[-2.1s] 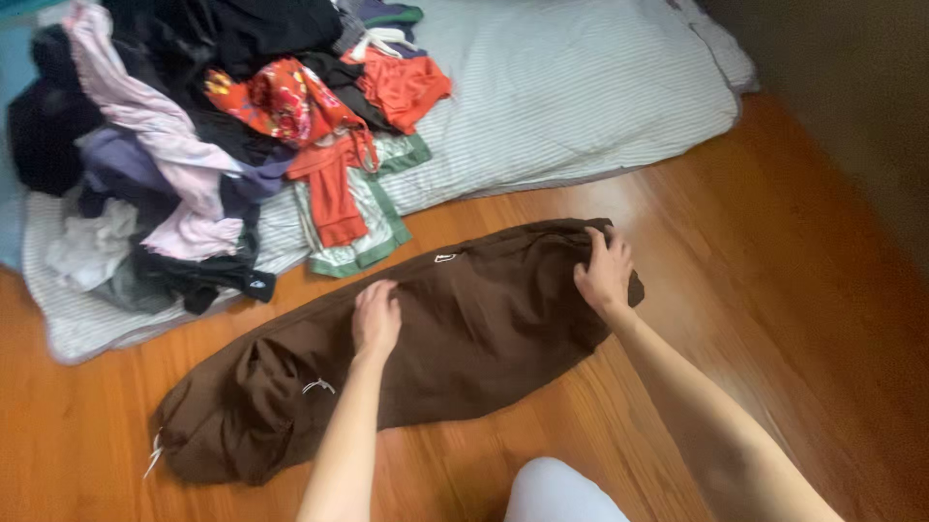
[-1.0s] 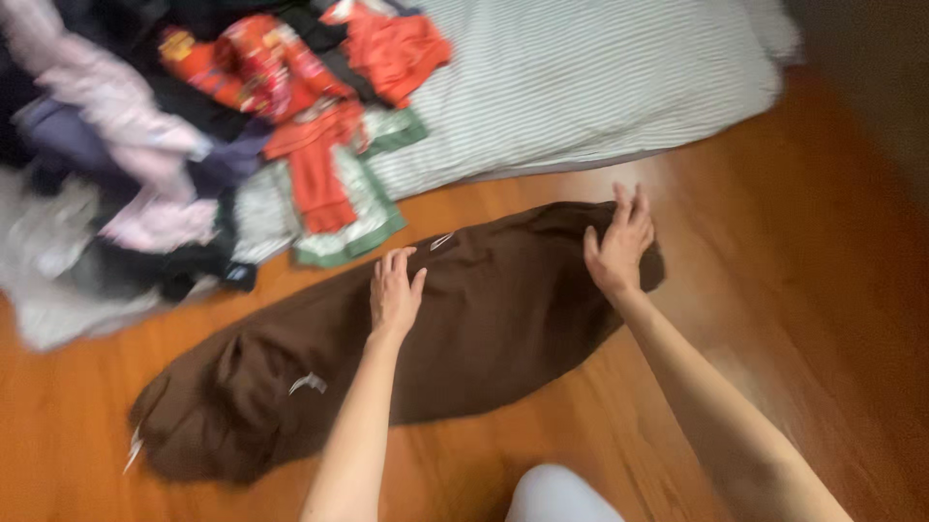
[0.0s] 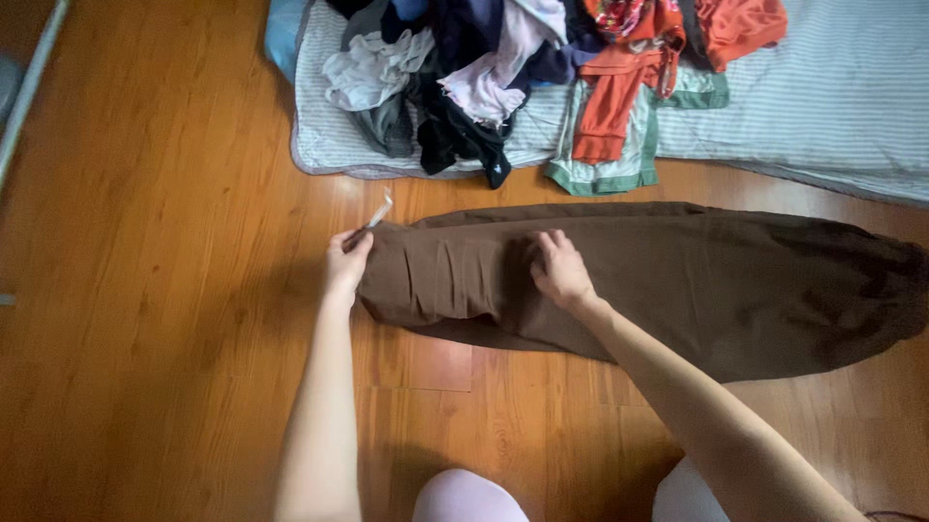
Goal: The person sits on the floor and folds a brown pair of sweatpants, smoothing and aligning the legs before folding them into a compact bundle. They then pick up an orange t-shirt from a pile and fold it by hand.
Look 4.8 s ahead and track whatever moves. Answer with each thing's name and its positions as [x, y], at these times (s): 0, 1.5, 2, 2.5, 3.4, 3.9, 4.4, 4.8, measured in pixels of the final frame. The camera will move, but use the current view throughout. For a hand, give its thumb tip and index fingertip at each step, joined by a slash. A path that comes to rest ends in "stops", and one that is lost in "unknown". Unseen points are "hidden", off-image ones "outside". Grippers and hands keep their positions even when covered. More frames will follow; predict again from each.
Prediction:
brown sweatpants: [639, 290] [639, 297] [647, 306] [668, 318] [674, 317] [698, 321] [689, 310] [674, 313]
left hand: [370, 236]/[363, 229] [406, 303]/[400, 324] [404, 250]/[403, 247] [537, 380]/[543, 325] [514, 313]/[487, 280] [546, 284]/[530, 266] [662, 356]/[660, 327] [644, 349]/[637, 322]
right hand: [536, 266]/[538, 232] [509, 300]/[516, 255] [484, 336]/[483, 311] [611, 298]/[600, 292] [547, 318]/[563, 283] [584, 308]/[588, 277] [745, 362]/[763, 348] [765, 329]/[770, 331]

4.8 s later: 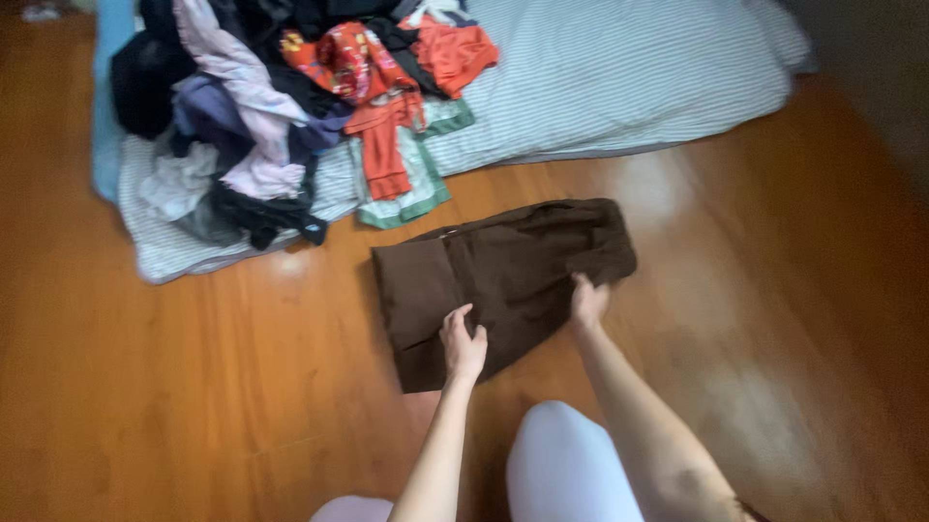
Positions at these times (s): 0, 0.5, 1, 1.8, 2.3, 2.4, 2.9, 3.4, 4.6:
brown sweatpants: [501, 287] [443, 298] [437, 302] [426, 304] [447, 309] [450, 315] [496, 319] [679, 283] [818, 254]
left hand: [481, 327]/[468, 307] [390, 351]/[396, 360] [409, 341]/[373, 327] [345, 319]/[357, 330] [405, 312]/[409, 320] [394, 310]/[406, 311] [445, 279]/[456, 281] [647, 275]/[633, 262] [641, 207]/[637, 179]
right hand: [577, 272]/[591, 272] [461, 358]/[451, 352] [463, 362]/[454, 356] [457, 236]/[466, 230] [476, 266]/[492, 280] [486, 266]/[495, 286] [548, 289]/[547, 293] [744, 288]/[735, 270] [814, 286]/[876, 262]

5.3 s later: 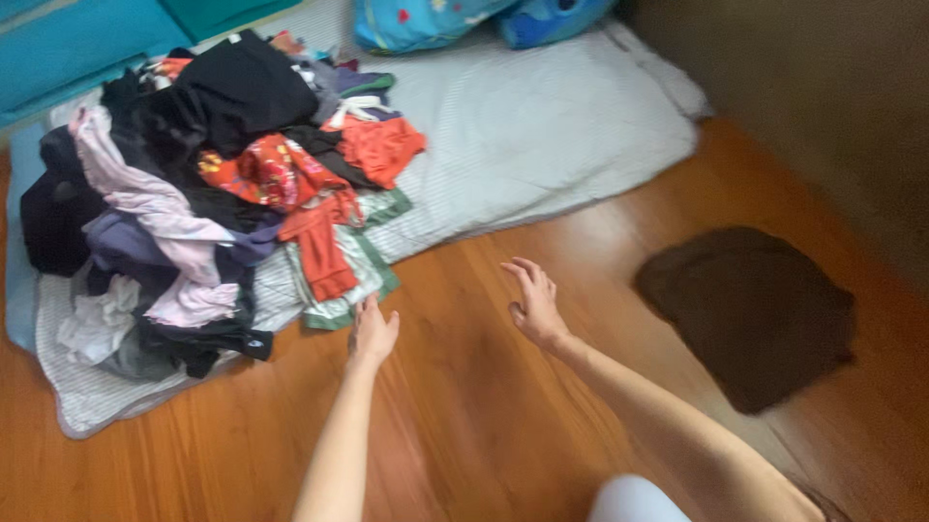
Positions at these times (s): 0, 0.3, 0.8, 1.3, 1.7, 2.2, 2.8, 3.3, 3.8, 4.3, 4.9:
orange t-shirt: [380, 148] [380, 148] [380, 148] [381, 167] [381, 178] [380, 239] [376, 481] outside outside outside [361, 474]
black leggings: [322, 151] [322, 151] [322, 151] [322, 151] [322, 151] [322, 151] [322, 151] [322, 151] [357, 285] [348, 279] [361, 257]
left hand: [394, 314]/[375, 294] [341, 268]/[319, 248] [308, 230]/[278, 190] [316, 239]/[286, 201] [312, 242]/[284, 201] [393, 316]/[373, 276] [355, 410]/[330, 381] [374, 508]/[385, 501] outside outside/[325, 486] [404, 492]/[358, 464]
right hand: [518, 308]/[507, 267] [426, 274]/[406, 234] [369, 213]/[374, 171] [384, 207]/[395, 197] [390, 237]/[381, 223] [428, 339]/[439, 340] outside outside/[466, 462] outside/[397, 517] [382, 453]/[364, 449] [420, 327]/[410, 293]

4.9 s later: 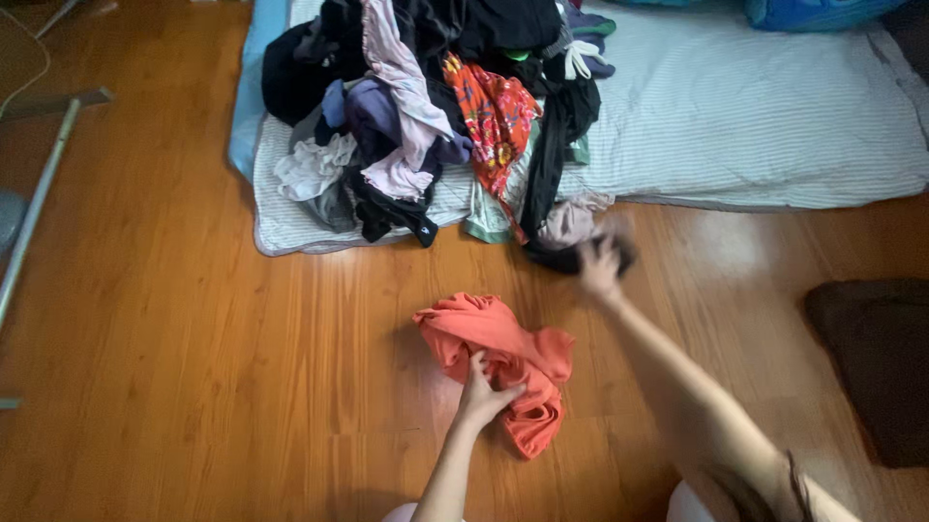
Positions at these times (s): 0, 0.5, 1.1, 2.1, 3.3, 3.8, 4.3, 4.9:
orange t-shirt: [498, 355] [484, 349] [534, 385] [573, 476] [541, 428] [532, 447] [498, 337] [530, 385]
black leggings: [549, 181] [574, 210] stops
left hand: [525, 387]/[488, 352] [513, 385]/[508, 378] [473, 377]/[468, 371] [535, 401]/[534, 392] [470, 378]/[469, 371] [518, 392]/[508, 356] [367, 316]/[361, 299] [573, 383]/[577, 360]
right hand: [572, 263]/[576, 229] [531, 384]/[526, 373] [613, 347]/[593, 358] [583, 387]/[569, 389] [585, 367]/[580, 340] [540, 342]/[527, 336] [630, 287]/[607, 278] [542, 363]/[527, 360]

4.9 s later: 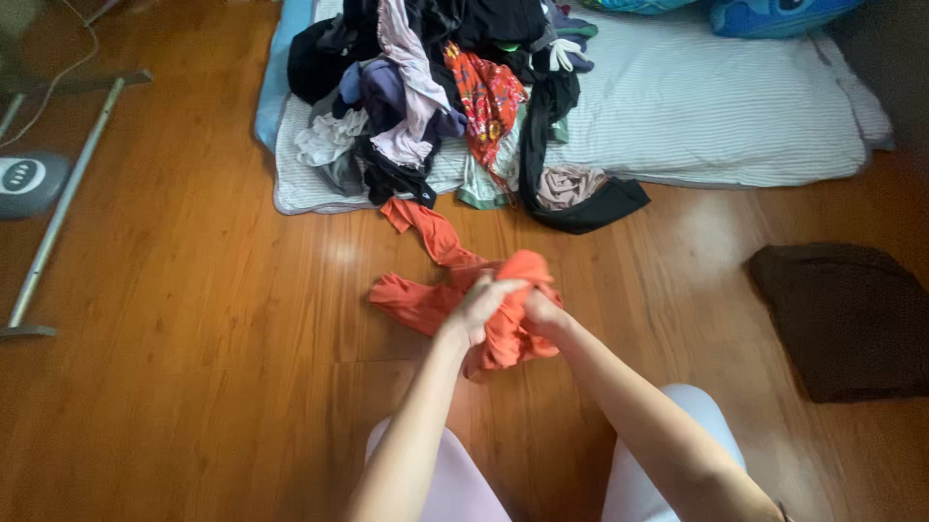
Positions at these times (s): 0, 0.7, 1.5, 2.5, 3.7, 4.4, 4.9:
orange t-shirt: [493, 302] [513, 322] [488, 300] [498, 285] [504, 303] [499, 316] [502, 323]
left hand: [523, 285]/[529, 274] [500, 295]/[514, 290] [453, 244]/[463, 239] [483, 284]/[494, 279] [453, 251]/[458, 255] [502, 295]/[514, 299] [478, 291]/[474, 293]
right hand: [506, 293]/[494, 290] [517, 253]/[494, 276] [526, 256]/[496, 265] [532, 230]/[493, 239] [550, 275]/[552, 244] [494, 272]/[495, 285] [518, 299]/[519, 296]

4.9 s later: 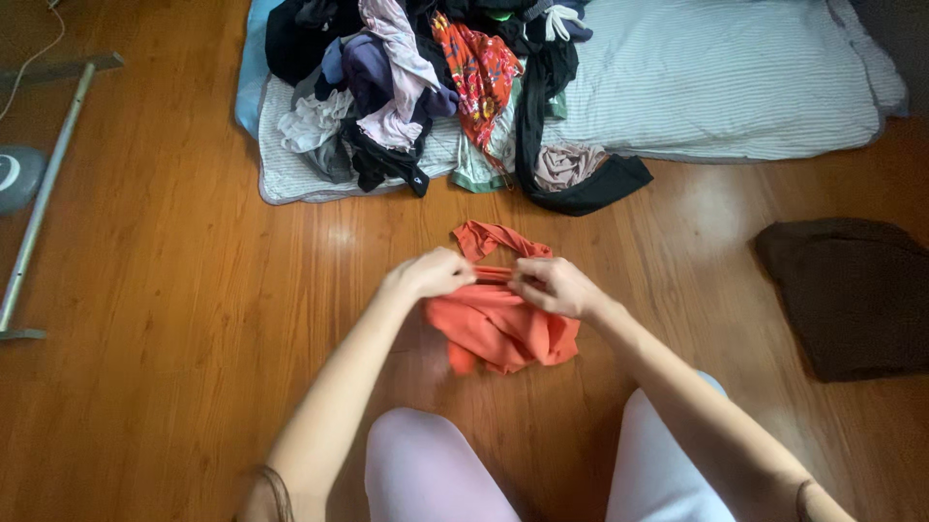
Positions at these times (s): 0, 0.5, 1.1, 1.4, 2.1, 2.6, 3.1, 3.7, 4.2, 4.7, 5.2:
orange t-shirt: [501, 312] [501, 307] [522, 288] [516, 291] [493, 307] [484, 313] [495, 297] [491, 300] stops
left hand: [476, 279]/[472, 281] [487, 247]/[489, 248] [468, 283]/[476, 274] [444, 250]/[445, 265] [524, 262]/[519, 250] [533, 289]/[530, 298] [502, 273]/[507, 277] [435, 253]/[430, 238] [478, 241]/[474, 238] [457, 236]/[453, 243] [396, 212]/[393, 225]
right hand: [517, 288]/[519, 284] [511, 271]/[495, 272] [534, 228]/[514, 226] [549, 243]/[529, 245] [535, 235]/[545, 242] [507, 238]/[512, 257] [512, 238]/[499, 249] [521, 260]/[523, 235] [484, 243]/[482, 249] [499, 263]/[510, 258] [552, 304]/[568, 278]

